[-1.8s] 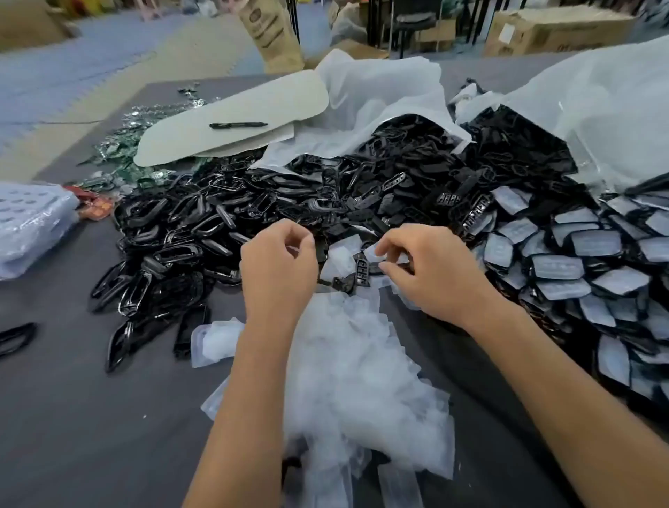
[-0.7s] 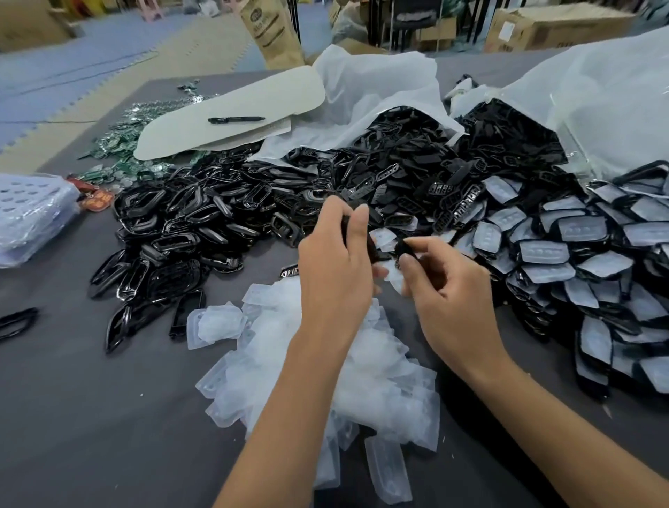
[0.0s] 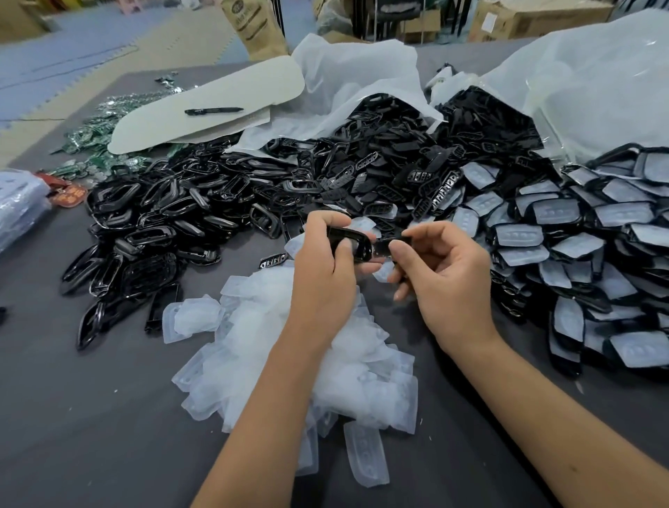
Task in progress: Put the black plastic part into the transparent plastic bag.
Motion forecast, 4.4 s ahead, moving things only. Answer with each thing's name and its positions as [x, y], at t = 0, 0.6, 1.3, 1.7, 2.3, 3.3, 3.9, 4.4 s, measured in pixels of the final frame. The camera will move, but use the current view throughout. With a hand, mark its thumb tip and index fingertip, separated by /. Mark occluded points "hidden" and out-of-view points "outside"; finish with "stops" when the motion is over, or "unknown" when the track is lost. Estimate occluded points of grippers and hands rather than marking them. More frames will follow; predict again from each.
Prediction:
black button insert: [391, 245] [406, 239] [415, 242] [408, 246] [395, 250] [383, 245] [394, 242] [387, 244]
glossy black key shell: [349, 243] [349, 234] [367, 210] hidden hidden hidden hidden hidden
black plastic key frame: hidden hidden hidden hidden [280, 230] [356, 232] [341, 232] [368, 244]
black plastic oval frame: hidden hidden hidden hidden hidden [362, 256] [374, 296] [374, 296]
left hand: [337, 242]/[349, 227] [365, 252]/[351, 240] [353, 238]/[355, 205] [279, 220]/[283, 230] [261, 233]/[278, 220] [359, 215]/[355, 254] [343, 227]/[344, 220] [345, 244]/[362, 219]
right hand: [396, 242]/[406, 240] [414, 235]/[418, 241] [421, 234]/[422, 236] [413, 236]/[414, 240] [398, 242]/[400, 245] [380, 249]/[383, 245] [392, 244]/[397, 248] [385, 251]/[384, 251]

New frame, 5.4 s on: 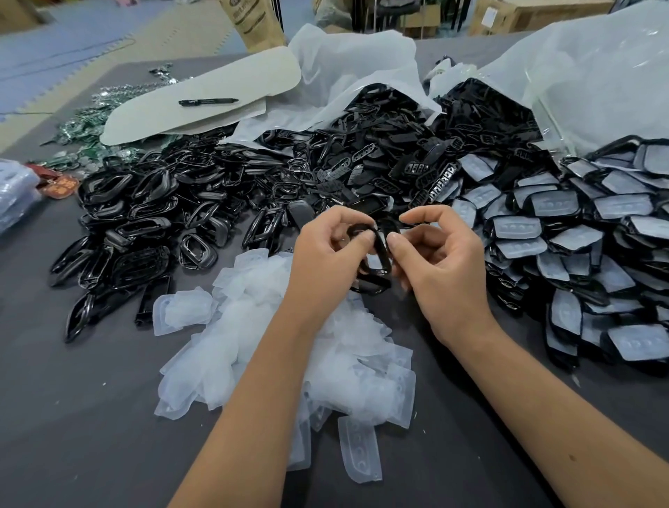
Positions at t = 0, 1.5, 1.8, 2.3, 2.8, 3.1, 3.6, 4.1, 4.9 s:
black button insert: [388, 228] [388, 234] [387, 236] [393, 231] [390, 232] [340, 183] [327, 180] [320, 180] [332, 206]
black plastic key frame: [371, 248] [384, 235] [385, 237] [390, 232] [390, 232] [336, 183] [323, 180] [316, 181] [329, 207]
left hand: [367, 236]/[373, 227] [371, 241]/[358, 238] [374, 242]/[363, 238] [382, 241]/[373, 235] [369, 238]/[364, 234] [327, 197]/[313, 195] [313, 187]/[300, 184] [306, 189]/[293, 185] [319, 220]/[314, 210]
right hand: [393, 237]/[404, 224] [395, 231]/[413, 221] [395, 232]/[400, 235] [394, 233]/[400, 229] [388, 235]/[418, 229] [283, 419]/[313, 384] outside/[247, 418] [225, 461]/[251, 388] [365, 238]/[356, 225]

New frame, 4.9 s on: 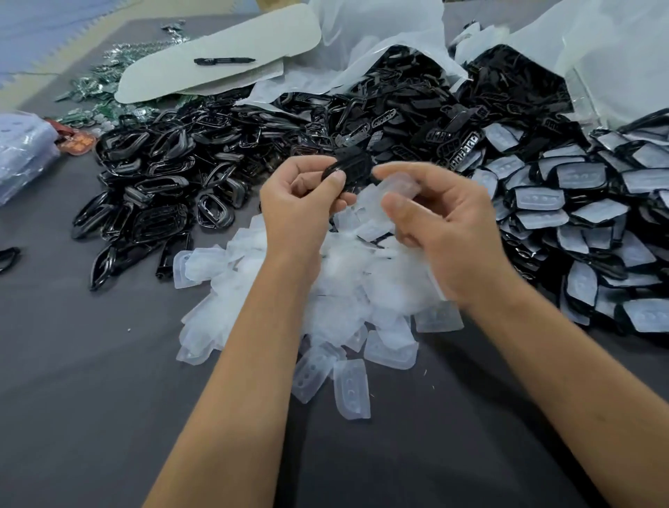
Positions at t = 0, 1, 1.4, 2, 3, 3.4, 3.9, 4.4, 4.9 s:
black button insert: [352, 168] [384, 177] [385, 178] hidden hidden hidden hidden hidden hidden
black plastic key frame: [349, 169] [379, 179] [382, 182] [381, 194] [395, 202] stops
translucent plastic cover: [391, 195] [406, 202] [400, 195] [401, 191] [398, 203] stops
left hand: [338, 182]/[335, 171] [367, 190]/[373, 169] [368, 195]/[374, 176] [377, 201]/[386, 182] [383, 204]/[393, 185] [380, 204]/[393, 188] [380, 202]/[391, 189] [387, 205]/[400, 190] [391, 207]/[393, 192]
right hand: [387, 199]/[378, 185] [401, 205]/[403, 195] [414, 186]/[403, 188] [411, 191]/[416, 191] [415, 189]/[420, 198] [412, 190]/[419, 203] [403, 197]/[413, 196] [420, 194]/[414, 196] [418, 190]/[410, 198]

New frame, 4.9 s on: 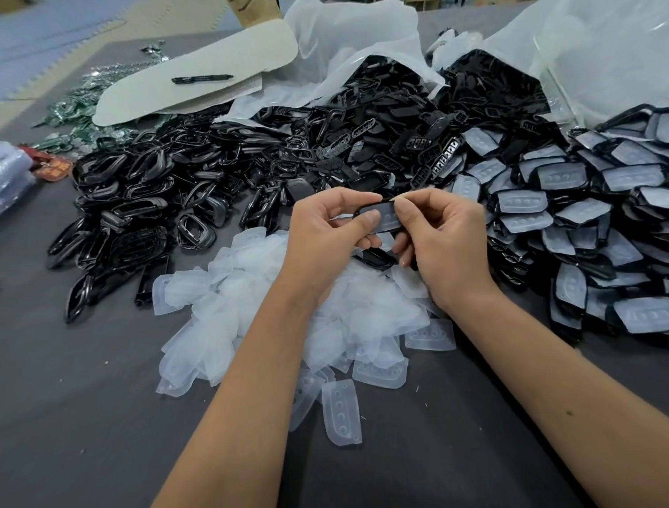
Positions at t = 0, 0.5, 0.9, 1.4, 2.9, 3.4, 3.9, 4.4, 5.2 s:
black plastic key frame: [380, 217] [379, 213] [376, 216] [382, 218] [368, 199] [370, 197] [369, 206] [372, 209] [542, 159]
left hand: [373, 218]/[375, 203] [359, 207]/[370, 202] [370, 214]/[372, 206] [369, 215]/[374, 207] [351, 192]/[364, 204] [358, 199]/[365, 203] [359, 206]/[367, 210] [361, 205]/[368, 212] [514, 179]/[512, 150]
right hand: [400, 200]/[392, 209] [392, 202]/[389, 206] [393, 202]/[389, 209] [383, 211]/[385, 210] [393, 208]/[374, 192] [383, 219]/[388, 185] [384, 222]/[387, 186] [392, 227]/[385, 188] [583, 165]/[556, 145]

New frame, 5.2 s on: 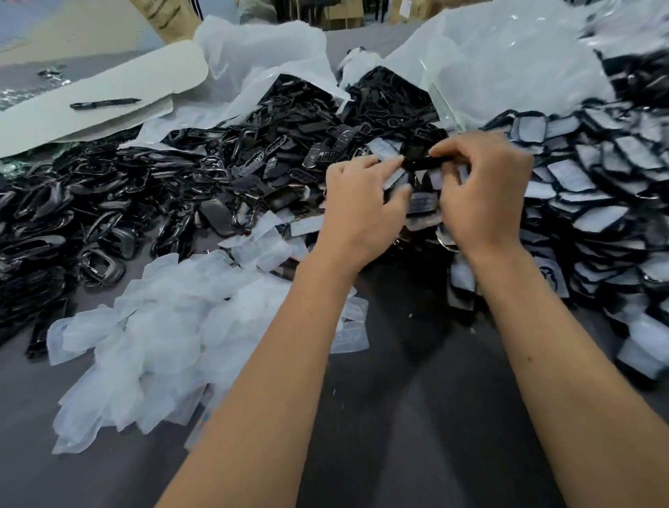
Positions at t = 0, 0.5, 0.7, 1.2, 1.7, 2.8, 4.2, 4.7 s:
black plastic key frame: hidden hidden hidden hidden [206, 221] [225, 219] [262, 208] [271, 213]
black button insert: hidden hidden hidden hidden hidden [300, 225] [278, 219] [279, 210]
left hand: [405, 183]/[402, 157] [338, 199]/[347, 190] [230, 225]/[250, 205] [175, 249]/[174, 223] [192, 201]/[189, 203] [196, 214]/[205, 215] [240, 219]/[243, 209] [252, 227]/[260, 210]
right hand: [457, 167]/[433, 150] [387, 176]/[366, 174] [303, 220]/[291, 213] [267, 249]/[250, 241] [246, 241]/[257, 234] [293, 224]/[290, 201] [285, 217]/[290, 209] [291, 207]/[305, 213]

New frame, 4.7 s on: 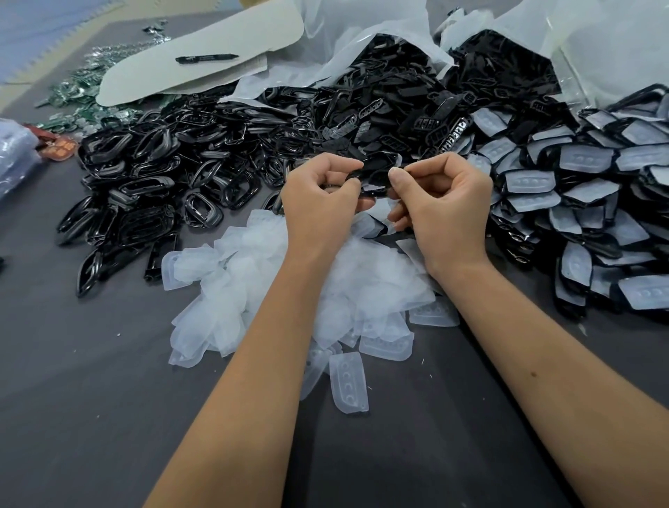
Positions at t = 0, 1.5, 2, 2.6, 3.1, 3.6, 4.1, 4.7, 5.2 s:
black plastic key frame: [370, 176] [368, 171] [326, 154] [359, 174] [367, 181] [373, 182] [378, 183] stops
black button insert: [379, 173] [372, 170] [330, 153] [363, 173] hidden hidden hidden hidden hidden
translucent plastic cover: hidden [370, 214] [358, 214] [390, 174] [383, 179] [378, 182] [381, 183] stops
left hand: [347, 188]/[359, 172] [356, 178]/[349, 165] [322, 163]/[309, 158] [355, 180]/[357, 164] [350, 167]/[367, 168] [342, 160]/[370, 170] [365, 185]/[369, 172] [369, 182]/[371, 174] [368, 180]/[372, 172]
right hand: [394, 171]/[405, 180] [377, 178]/[401, 169] [356, 210]/[370, 207] [392, 177]/[404, 169] [396, 172]/[403, 171] [392, 175]/[400, 182] [395, 173]/[401, 182] [396, 172]/[404, 182] [385, 177]/[401, 172]

